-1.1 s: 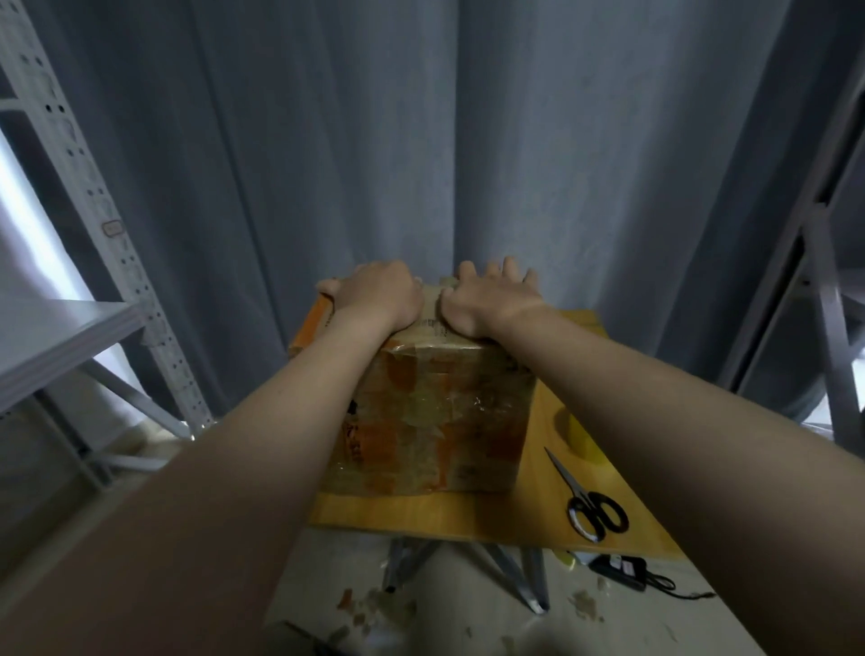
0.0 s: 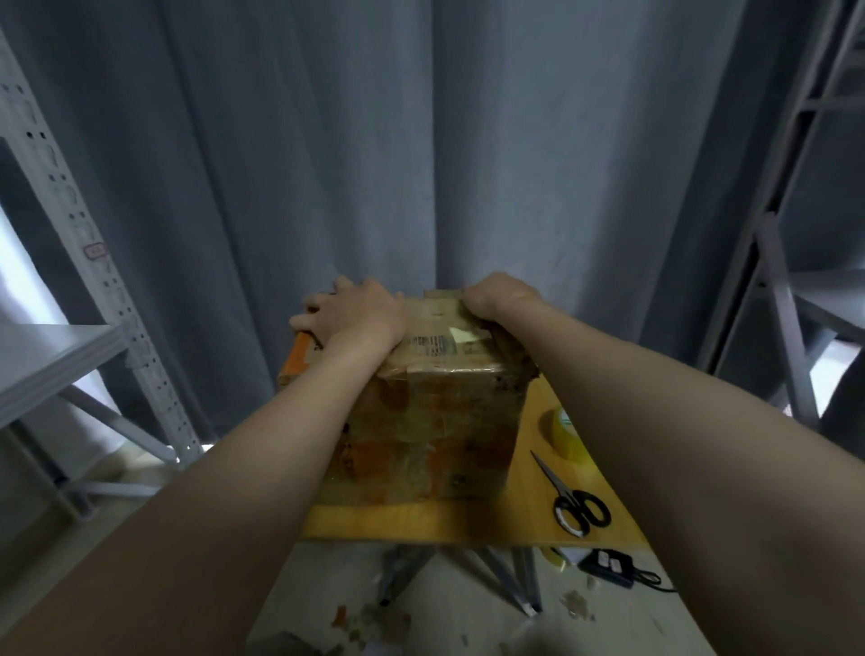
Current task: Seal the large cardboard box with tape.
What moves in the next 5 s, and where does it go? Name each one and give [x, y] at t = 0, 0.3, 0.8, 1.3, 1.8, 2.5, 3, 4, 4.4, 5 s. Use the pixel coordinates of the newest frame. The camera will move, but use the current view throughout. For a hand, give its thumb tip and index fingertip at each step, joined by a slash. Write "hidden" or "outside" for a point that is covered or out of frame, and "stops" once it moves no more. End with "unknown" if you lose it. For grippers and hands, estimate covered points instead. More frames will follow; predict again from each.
large cardboard box with orange markings: [416, 399] [413, 374] [419, 456] [422, 453] [424, 453] [430, 460] [418, 444] [417, 422] [419, 419] [418, 414]
left hand: [395, 294]/[362, 299] [373, 262]/[369, 277] [363, 434]/[332, 412] [417, 351]/[416, 342] [414, 329]/[405, 344] [405, 327]/[388, 346] [377, 334]/[347, 331] [385, 326]/[374, 299] [405, 301]/[383, 306] [393, 304]/[373, 295]
right hand: [467, 297]/[481, 310] [489, 275]/[497, 288] [477, 413]/[485, 419] [423, 406]/[445, 379] [429, 348]/[453, 347] [454, 329]/[460, 337] [463, 317]/[488, 339] [424, 328]/[445, 297] [438, 311]/[470, 303] [477, 284]/[481, 280]

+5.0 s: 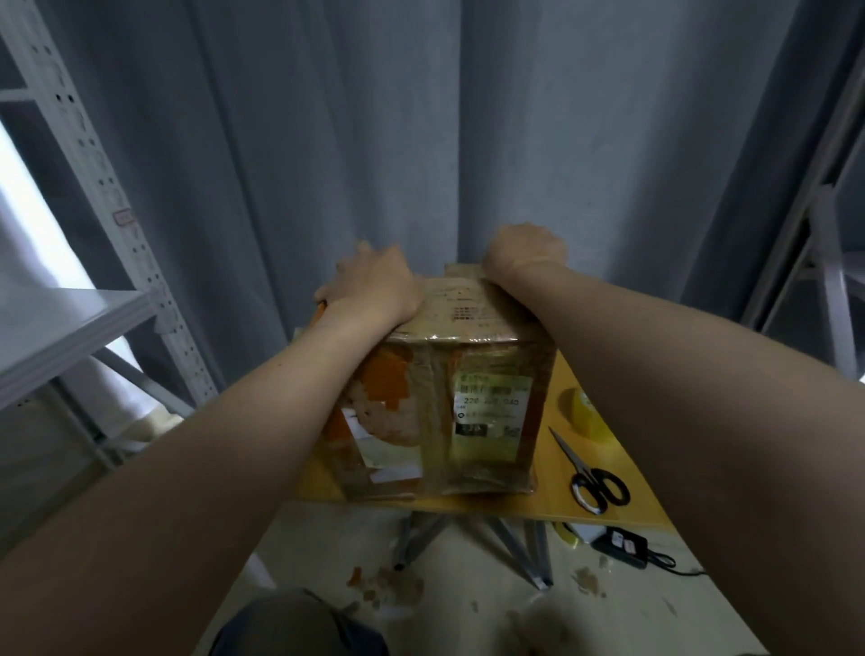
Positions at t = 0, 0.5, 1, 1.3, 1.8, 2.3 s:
large cardboard box with orange markings: [435, 385] [438, 360] [625, 267] [619, 268] [587, 301] [588, 307]
left hand: [413, 273]/[392, 264] [361, 238]/[354, 277] [543, 179]/[530, 218] [538, 244]/[532, 259] [532, 279]/[541, 285] [576, 453]/[563, 464]
right hand: [500, 254]/[504, 251] [530, 235]/[546, 255] [781, 176]/[770, 189] [727, 231]/[725, 230] [666, 293]/[670, 292] [613, 384]/[622, 389]

